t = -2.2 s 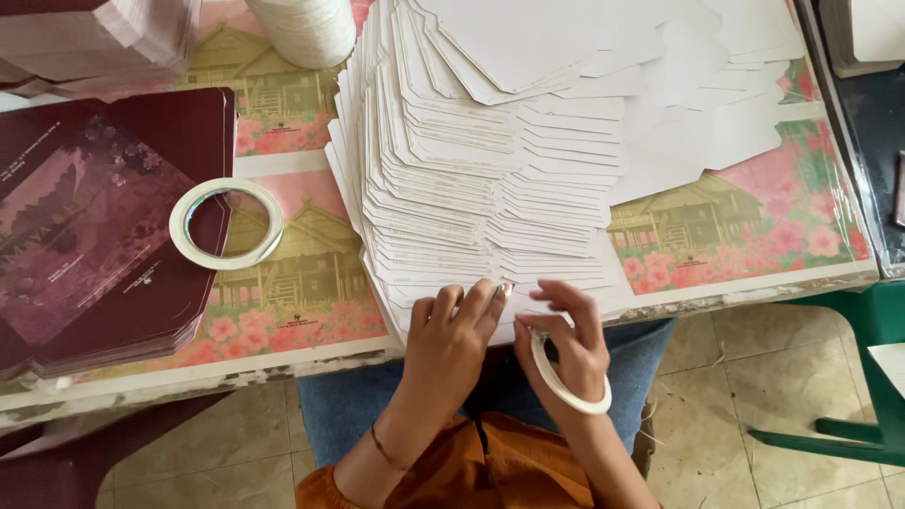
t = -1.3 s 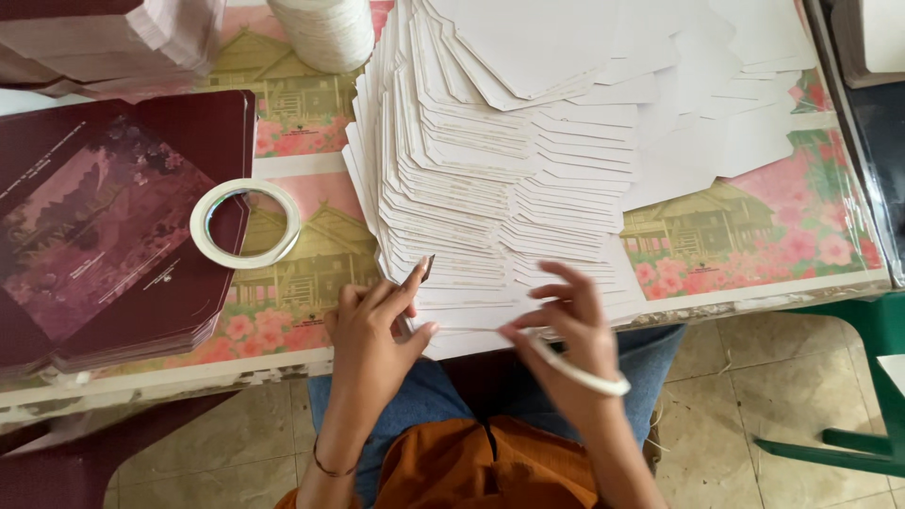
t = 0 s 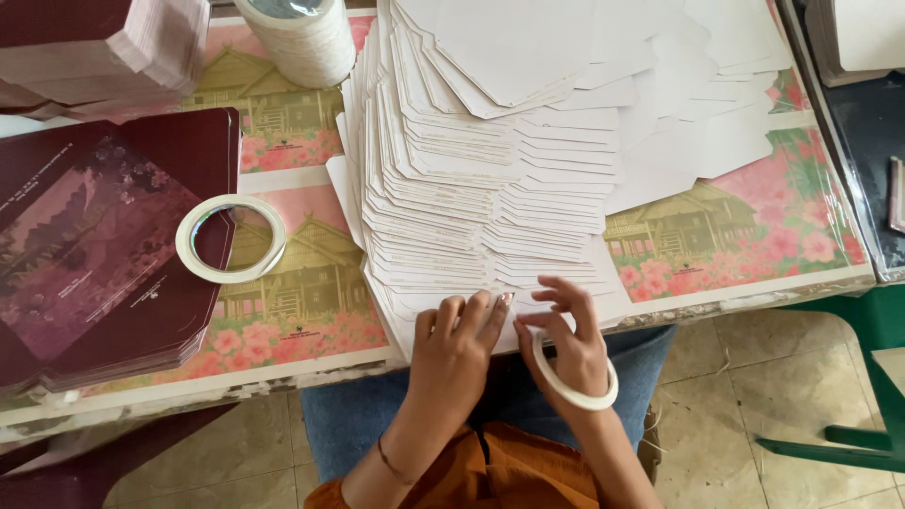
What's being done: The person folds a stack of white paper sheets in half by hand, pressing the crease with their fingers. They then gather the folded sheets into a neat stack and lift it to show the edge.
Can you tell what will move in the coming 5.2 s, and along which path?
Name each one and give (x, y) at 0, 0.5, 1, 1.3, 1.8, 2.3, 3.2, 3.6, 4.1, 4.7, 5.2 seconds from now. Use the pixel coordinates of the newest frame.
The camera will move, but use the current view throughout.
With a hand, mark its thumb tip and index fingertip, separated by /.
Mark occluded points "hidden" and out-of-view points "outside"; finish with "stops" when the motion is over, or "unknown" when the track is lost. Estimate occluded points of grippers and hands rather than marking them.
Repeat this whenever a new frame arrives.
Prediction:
thin white tape roll: (574, 370) (514, 398) (597, 375) (585, 383) (590, 360) (577, 397) (595, 368) (610, 382) (581, 364) (522, 383) (533, 388)
left hand: (482, 333)/(507, 307) (421, 365)/(418, 315) (427, 367)/(421, 313) (489, 359)/(475, 310) (461, 326)/(491, 298) (455, 344)/(494, 313) (430, 370)/(434, 315) (462, 330)/(500, 295) (466, 349)/(494, 325) (417, 350)/(411, 294) (425, 357)/(400, 294)
right hand: (523, 327)/(522, 329) (446, 378)/(448, 377) (526, 351)/(534, 352) (528, 346)/(540, 353) (535, 320)/(535, 318) (522, 350)/(524, 344) (533, 346)/(546, 348) (543, 340)/(560, 339) (530, 331)/(532, 331) (460, 365)/(456, 362) (463, 368)/(465, 344)

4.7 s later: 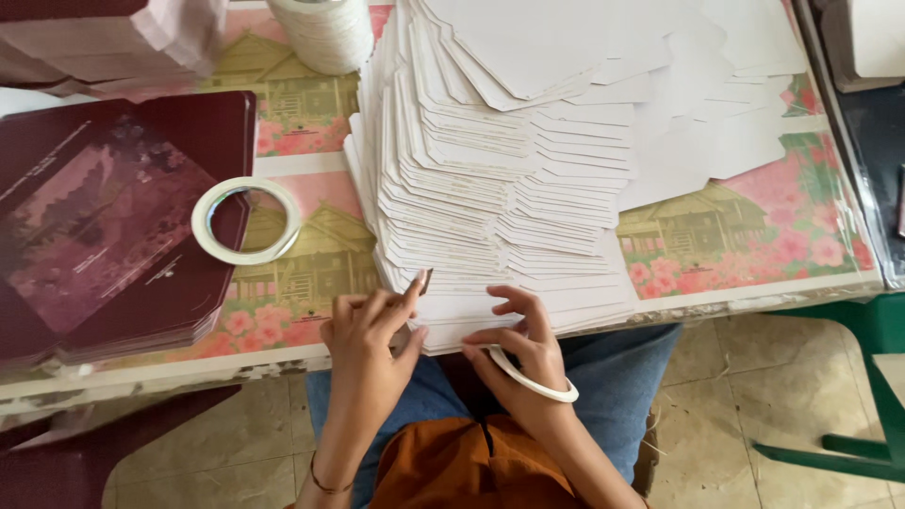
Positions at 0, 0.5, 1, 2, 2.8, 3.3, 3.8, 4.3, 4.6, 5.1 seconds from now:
thin white tape roll: (532, 373) (543, 379) (598, 364) (583, 381) (609, 370) (616, 370) (593, 346) (567, 381) (512, 378) (605, 355)
left hand: (427, 339)/(424, 283) (435, 346)/(413, 282) (488, 340)/(475, 285) (480, 325)/(503, 308) (433, 354)/(431, 297) (537, 347)/(522, 290) (495, 320)/(508, 302) (426, 325)/(441, 285) (425, 347)/(426, 295) (432, 352)/(430, 297)
right hand: (471, 354)/(467, 350) (473, 357)/(476, 334) (534, 335)/(552, 338) (531, 340)/(531, 332) (541, 341)/(553, 336) (552, 329)/(565, 326) (542, 313)/(543, 311) (505, 351)/(503, 339) (448, 356)/(453, 358) (543, 337)/(550, 338)

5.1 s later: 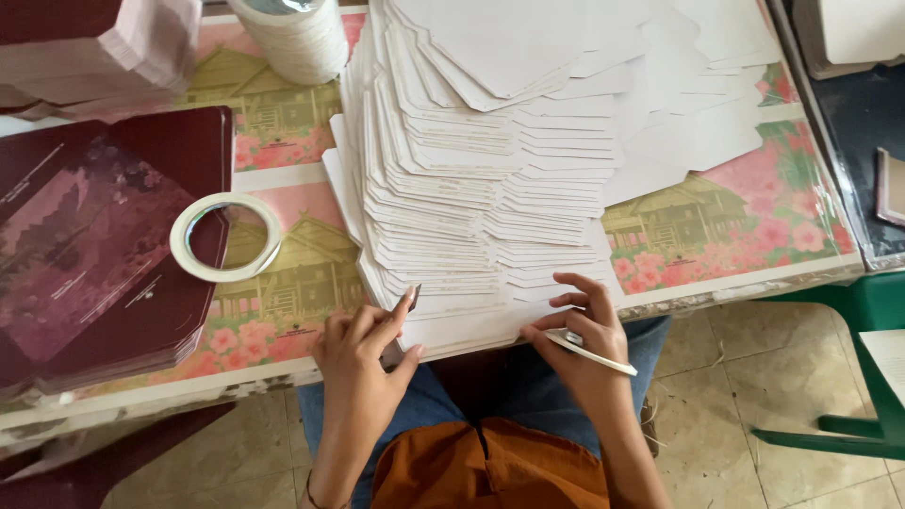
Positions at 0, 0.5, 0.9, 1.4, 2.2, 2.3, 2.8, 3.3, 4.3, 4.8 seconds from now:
thin white tape roll: (590, 352) (599, 362) (579, 347) (565, 375) (591, 360) (591, 355) (600, 356) (573, 357) (545, 377) (581, 360)
left hand: (420, 358)/(414, 302) (450, 325)/(494, 283) (454, 318)/(488, 296) (441, 329)/(480, 302) (421, 355)/(408, 296) (418, 355)/(414, 300) (470, 297)/(491, 273) (479, 334)/(502, 320) (421, 353)/(406, 291) (496, 344)/(482, 291)
right hand: (528, 337)/(536, 338) (536, 326)/(548, 323) (525, 314)/(527, 301) (509, 343)/(512, 333) (523, 337)/(537, 336) (527, 332)/(538, 332) (533, 312)/(550, 315) (523, 318)/(526, 320) (482, 356)/(487, 353) (522, 332)/(533, 333)

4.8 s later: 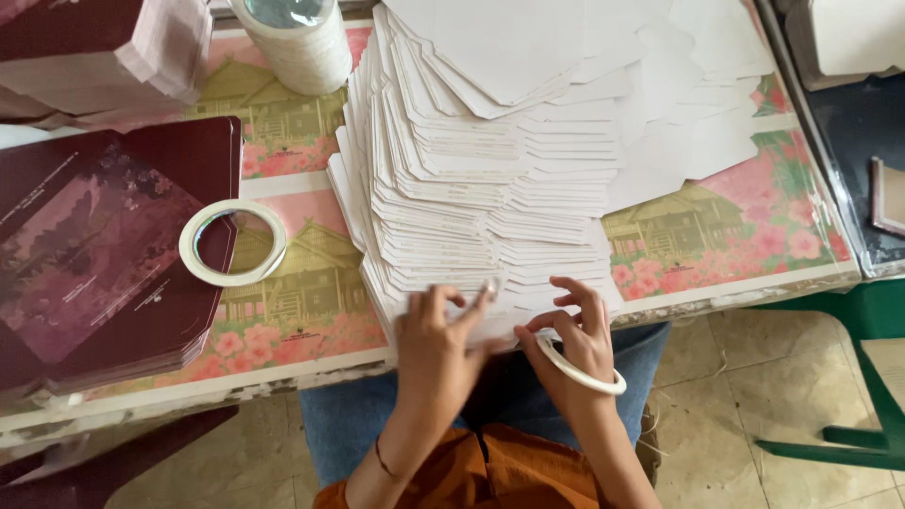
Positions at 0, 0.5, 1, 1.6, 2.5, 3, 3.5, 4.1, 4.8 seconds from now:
thin white tape roll: (580, 363) (577, 347) (565, 385) (495, 380) (596, 360) (576, 356) (541, 378) (534, 379) (596, 358)
left hand: (496, 348)/(483, 296) (456, 303)/(481, 278) (485, 337)/(502, 315) (425, 353)/(409, 296) (456, 296)/(489, 263) (464, 343)/(490, 320) (409, 334)/(414, 297) (421, 355)/(407, 295) (472, 293)/(484, 266)
right hand: (521, 336)/(532, 337) (524, 314)/(527, 310) (515, 345)/(516, 349) (432, 353)/(437, 354) (540, 315)/(550, 316) (524, 322)/(525, 325) (481, 354)/(476, 345) (472, 355)/(479, 340) (534, 310)/(547, 312)

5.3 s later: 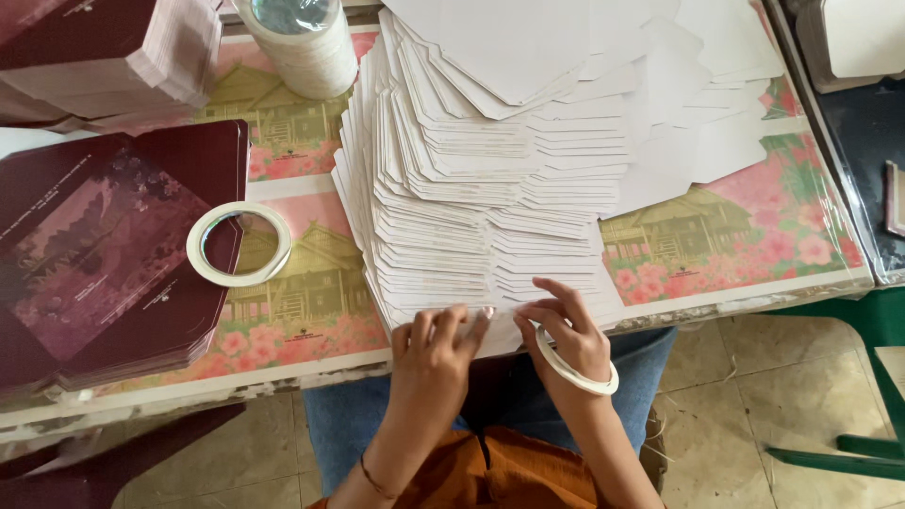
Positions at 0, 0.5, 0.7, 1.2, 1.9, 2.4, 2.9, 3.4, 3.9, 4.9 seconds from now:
thin white tape roll: (577, 361) (551, 386) (499, 383) (578, 374) (592, 363) (571, 371) (529, 396) (535, 393) (588, 377) (564, 390)
left hand: (460, 344)/(490, 318) (407, 329)/(408, 289) (411, 347)/(402, 294) (417, 354)/(408, 295) (447, 305)/(487, 268) (476, 352)/(496, 326) (418, 358)/(412, 311) (426, 367)/(412, 311) (484, 362)/(476, 314) (452, 339)/(486, 316)
right hand: (525, 320)/(521, 325) (488, 352)/(486, 345) (433, 360)/(436, 358) (510, 346)/(520, 345) (526, 320)/(548, 323) (521, 334)/(520, 333) (466, 376)/(469, 374) (471, 371)/(473, 355) (526, 344)/(544, 346) (511, 351)/(510, 343)

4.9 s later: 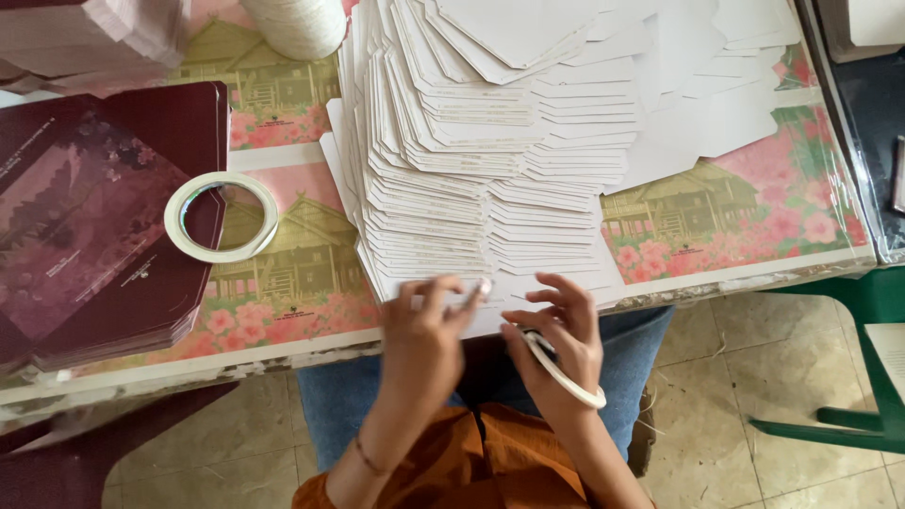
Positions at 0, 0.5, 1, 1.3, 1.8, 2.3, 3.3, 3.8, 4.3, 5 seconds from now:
thin white tape roll: (564, 370) (498, 375) (581, 353) (597, 352) (580, 337) (561, 362) (562, 350) (568, 346) (586, 355) (561, 331)
fanned stack of white paper sheets: (486, 170) (486, 170) (486, 170) (489, 163) (490, 152) (491, 160) (489, 163) (489, 163) (491, 160) (487, 150)
left hand: (448, 317)/(483, 293) (421, 345)/(409, 290) (452, 340)/(439, 294) (466, 291)/(484, 262) (431, 252)/(466, 220) (476, 323)/(497, 297) (419, 337)/(407, 283) (429, 338)/(415, 281) (519, 332)/(504, 278) (426, 262)/(460, 226)
right hand: (509, 330)/(509, 322) (432, 349)/(439, 351) (521, 326)/(532, 329) (530, 307)/(545, 308) (524, 294)/(526, 292) (512, 321)/(512, 321) (493, 332)/(507, 329) (515, 321)/(526, 325) (523, 318)/(531, 318) (510, 302)/(509, 300)

